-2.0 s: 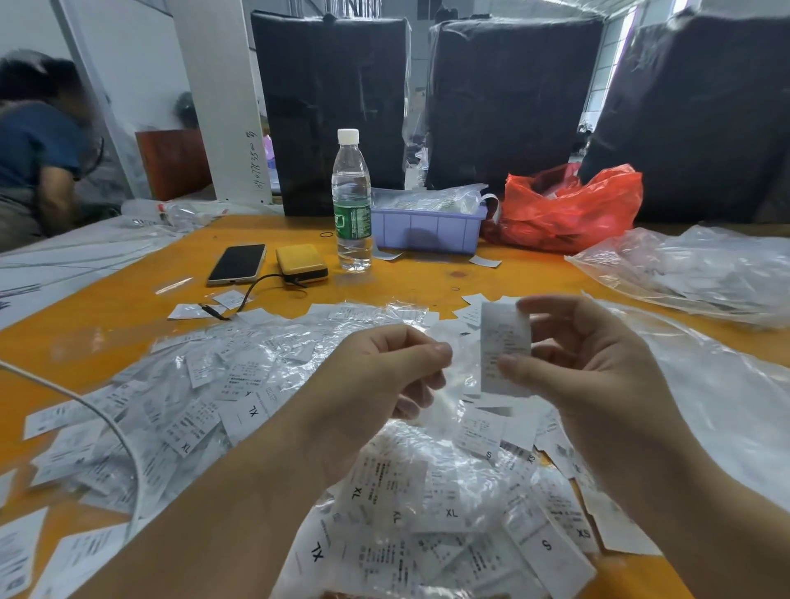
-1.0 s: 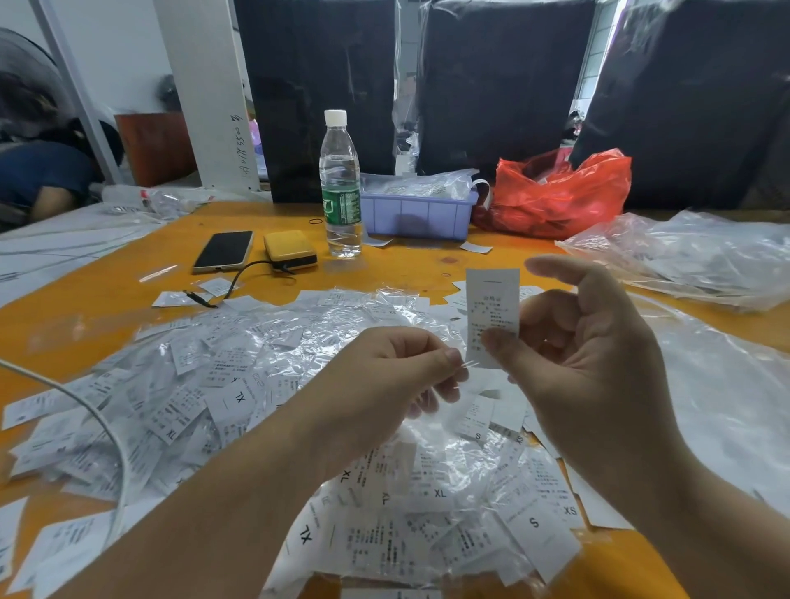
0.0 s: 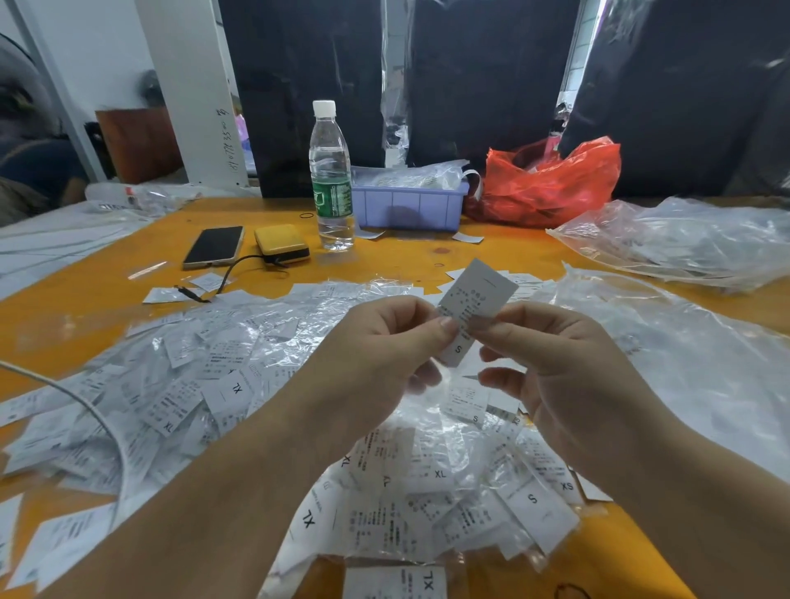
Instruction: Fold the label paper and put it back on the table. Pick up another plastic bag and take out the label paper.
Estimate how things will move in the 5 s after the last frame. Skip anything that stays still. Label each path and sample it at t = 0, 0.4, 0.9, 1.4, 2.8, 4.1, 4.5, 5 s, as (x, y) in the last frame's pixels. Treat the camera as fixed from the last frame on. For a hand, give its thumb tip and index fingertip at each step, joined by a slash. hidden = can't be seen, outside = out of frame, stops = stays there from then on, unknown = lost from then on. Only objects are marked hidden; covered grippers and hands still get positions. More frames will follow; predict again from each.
white size S label: (469, 309) (465, 324) (433, 356) hidden hidden hidden hidden hidden
white size L label: hidden hidden hidden hidden (455, 404) (485, 399) (405, 328) (409, 333)
small clear plastic bag: hidden hidden hidden hidden hidden (523, 343) (474, 351) (469, 349)
left hand: (452, 323)/(462, 342) (464, 326)/(470, 343) (456, 319)/(460, 331) (396, 351)/(400, 335) (475, 340)/(468, 362) (488, 398)/(481, 401) (423, 341)/(443, 304) (468, 313)/(473, 365)
right hand: (476, 338)/(471, 339) (493, 300)/(503, 285) (477, 329)/(461, 327) (463, 383)/(454, 345) (496, 355)/(472, 344) (564, 360)/(524, 298) (468, 332)/(509, 249) (492, 353)/(512, 257)

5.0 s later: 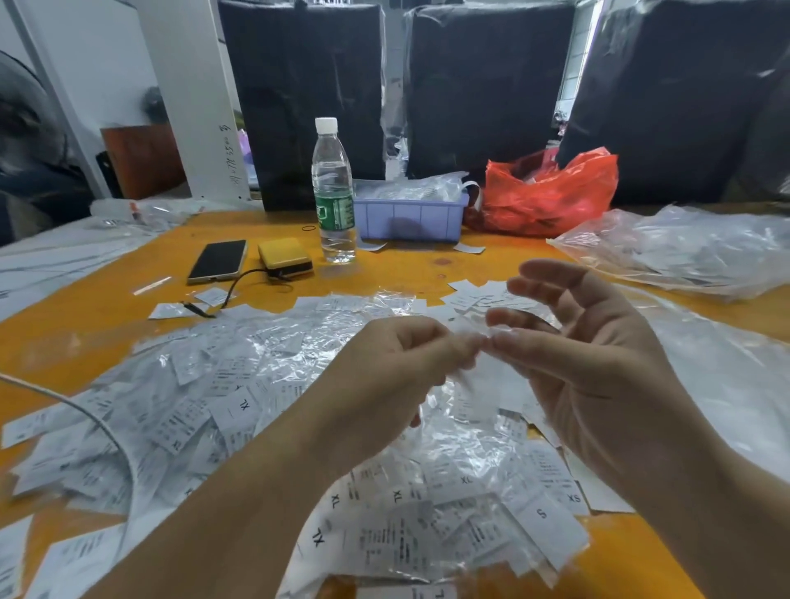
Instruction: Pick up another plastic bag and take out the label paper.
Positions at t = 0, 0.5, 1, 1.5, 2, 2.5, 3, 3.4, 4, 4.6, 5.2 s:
white size L label: (415, 349) (421, 355) (448, 374) (446, 359) (471, 365) (482, 368) (487, 350) (509, 315) (510, 332) (497, 335) (527, 328)
small clear plastic bag: (475, 364) (466, 369) (466, 361) (463, 347) (476, 355) (476, 346) (452, 328) (428, 335) (427, 347) (434, 362) (442, 376)
left hand: (473, 329)/(479, 380) (497, 363)/(467, 378) (461, 347)/(461, 365) (469, 316)/(452, 352) (456, 340)/(460, 353) (461, 336)/(461, 354) (422, 316)/(433, 331) (410, 311)/(411, 326) (445, 326)/(438, 320) (443, 344)/(445, 313) (455, 361)/(456, 364)
right hand: (499, 368)/(515, 273) (472, 354)/(455, 365) (472, 369)/(483, 365) (468, 370)/(463, 371) (504, 315)/(466, 352) (479, 382)/(468, 369) (470, 411)/(469, 374) (494, 340)/(487, 322) (476, 359)/(473, 344) (487, 364)/(461, 352) (512, 353)/(490, 336)

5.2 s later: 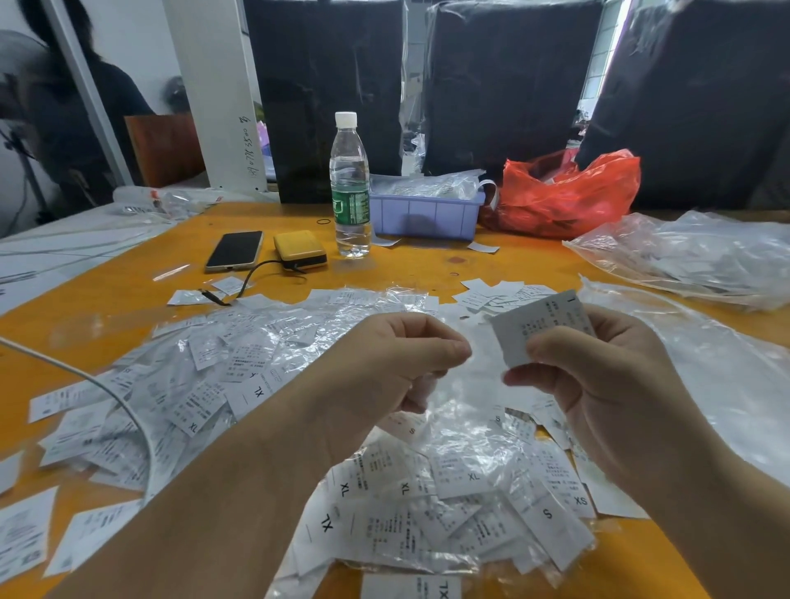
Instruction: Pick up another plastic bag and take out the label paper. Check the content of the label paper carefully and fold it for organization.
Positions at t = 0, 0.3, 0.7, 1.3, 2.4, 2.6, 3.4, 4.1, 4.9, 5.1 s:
white size L label: (542, 330) (540, 340) (503, 354) (507, 337) (488, 390) (488, 384) (469, 366) (466, 355) (448, 365) (449, 363)
left hand: (467, 359)/(469, 362) (455, 350)/(449, 356) (465, 348)/(455, 340) (465, 343)/(465, 346) (491, 351)/(485, 358) (493, 348)/(481, 353) (480, 340)/(477, 356) (487, 361)/(482, 352) (484, 369)/(481, 347) (483, 366)/(472, 320)
right hand: (526, 354)/(504, 336) (521, 376)/(498, 358) (506, 384)/(493, 377) (516, 317)/(503, 340) (470, 360)/(482, 393) (471, 365)/(470, 369) (474, 369)/(480, 345) (503, 348)/(512, 323) (476, 365)/(467, 331) (477, 362)/(458, 360)

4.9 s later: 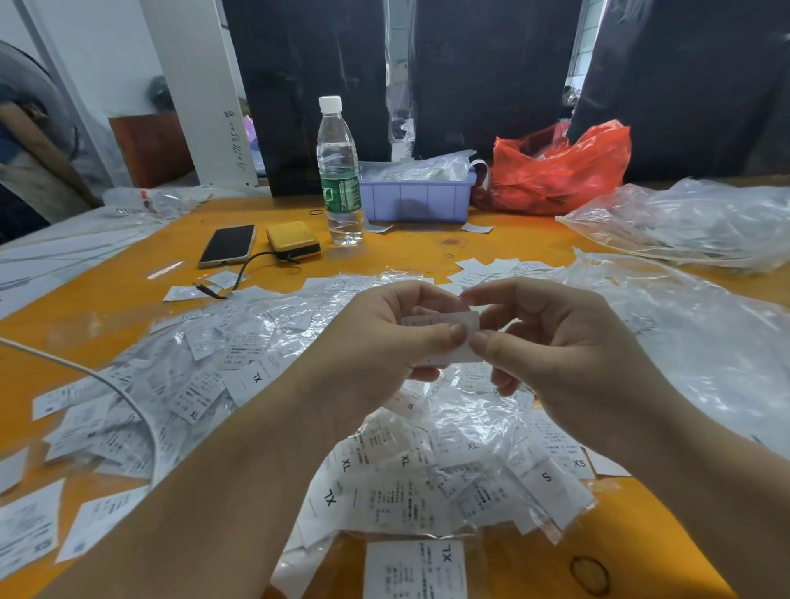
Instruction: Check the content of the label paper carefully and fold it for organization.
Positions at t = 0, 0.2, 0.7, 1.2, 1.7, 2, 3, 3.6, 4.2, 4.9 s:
white size L label: (441, 337) (441, 335) (454, 321) hidden hidden hidden hidden hidden hidden hidden
small clear plastic bag: (438, 340) (439, 337) (454, 323) hidden hidden hidden hidden hidden hidden hidden
white printed label: hidden hidden hidden hidden (498, 370) (485, 350) (472, 331) (469, 349) (479, 368) (496, 394)
left hand: (476, 338)/(473, 318) (474, 334)/(464, 292) (459, 308)/(454, 305) (382, 356)/(387, 317) (416, 351)/(419, 336) (469, 329)/(447, 350) (449, 331)/(440, 356) (479, 348)/(470, 368) (486, 364)/(484, 378) (505, 389)/(507, 405)
right hand: (469, 335)/(458, 302) (469, 332)/(451, 331) (487, 326)/(505, 332) (495, 347)/(467, 336) (483, 368)/(491, 371) (463, 360)/(489, 362) (477, 320)/(499, 327) (470, 340)/(479, 347) (571, 341)/(511, 313) (585, 380)/(555, 351)

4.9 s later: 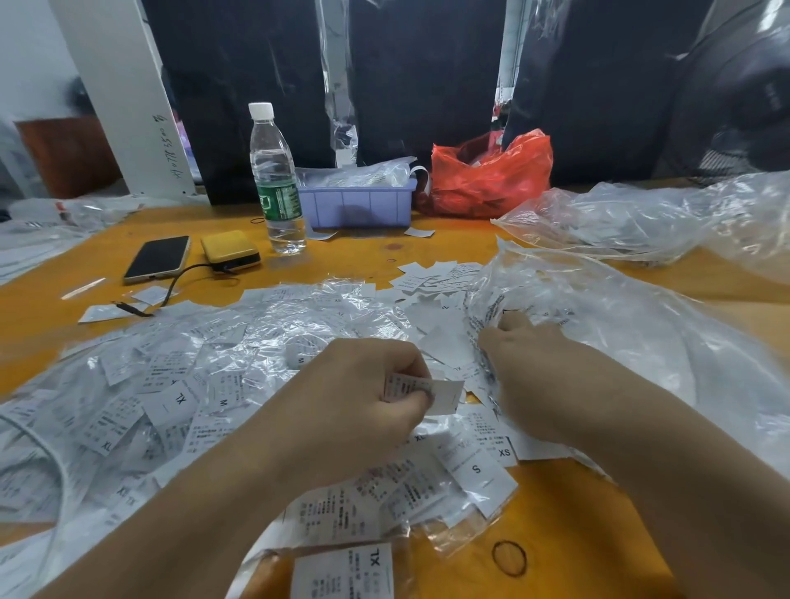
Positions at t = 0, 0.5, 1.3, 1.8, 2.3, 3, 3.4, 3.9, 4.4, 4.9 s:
white printed label: (423, 394) (427, 396) (389, 364) (381, 363) (355, 332) (397, 360) (395, 349) (394, 370) (391, 375) (399, 376)
small clear plastic bag: (490, 324) (487, 308) (432, 334) (414, 346) (401, 329) (427, 320) (427, 318) (423, 323) (418, 344) (431, 352)
left hand: (432, 389)/(433, 404) (436, 390)/(435, 401) (393, 348)/(409, 318) (399, 307)/(410, 354) (401, 322)/(401, 335) (427, 347)/(424, 362) (412, 333)/(416, 347) (409, 337)/(407, 368) (415, 319)/(414, 366) (420, 348)/(421, 367)
right hand: (511, 374)/(485, 348) (531, 343)/(489, 290) (422, 332)/(429, 269) (411, 354)/(410, 293) (414, 370)/(402, 312) (415, 321)/(436, 342) (415, 322)/(435, 340) (416, 323)/(429, 341) (414, 340)/(423, 349) (423, 338)/(423, 344)

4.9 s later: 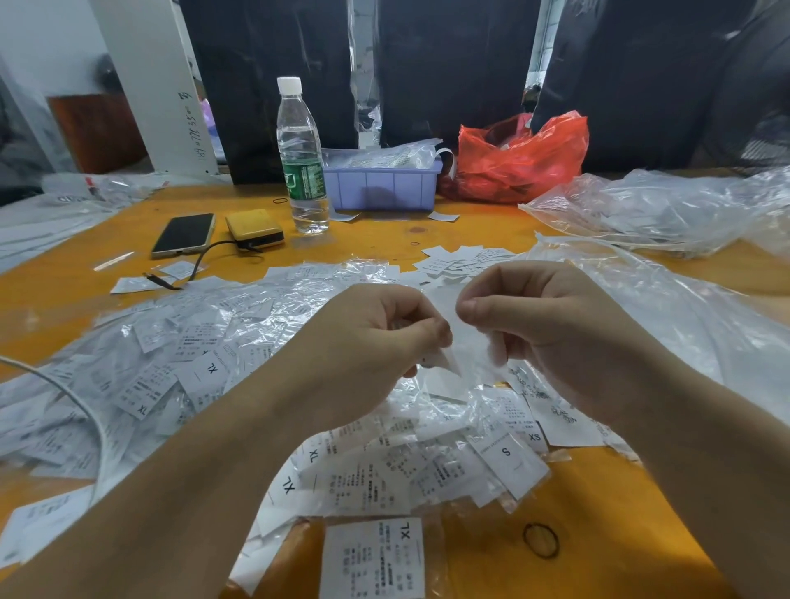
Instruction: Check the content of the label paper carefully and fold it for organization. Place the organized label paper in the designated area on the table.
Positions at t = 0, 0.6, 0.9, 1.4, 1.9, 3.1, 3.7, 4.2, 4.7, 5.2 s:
white printed label: (432, 354) (431, 344) (434, 345) (410, 299) (403, 280) (395, 265) (414, 290) (424, 278) (419, 278) (432, 288)
small clear plastic bag: (465, 331) (461, 332) (463, 321) (445, 305) (456, 309) (438, 314) (454, 329) (470, 328) (471, 315) (464, 310)
left hand: (454, 327)/(454, 346) (439, 317)/(445, 336) (446, 312)/(453, 338) (413, 279)/(427, 289) (403, 273)/(418, 257) (382, 265)/(389, 279) (408, 292)/(419, 300) (447, 300)/(447, 295) (439, 295)/(448, 295) (402, 263)/(415, 288)
right hand: (457, 317)/(457, 323) (443, 332)/(445, 314) (445, 343)/(435, 273) (453, 308)/(454, 328) (462, 300)/(469, 326) (431, 328)/(442, 332) (448, 321)/(439, 329) (436, 315)/(443, 328) (446, 321)/(432, 316) (452, 312)/(430, 314)

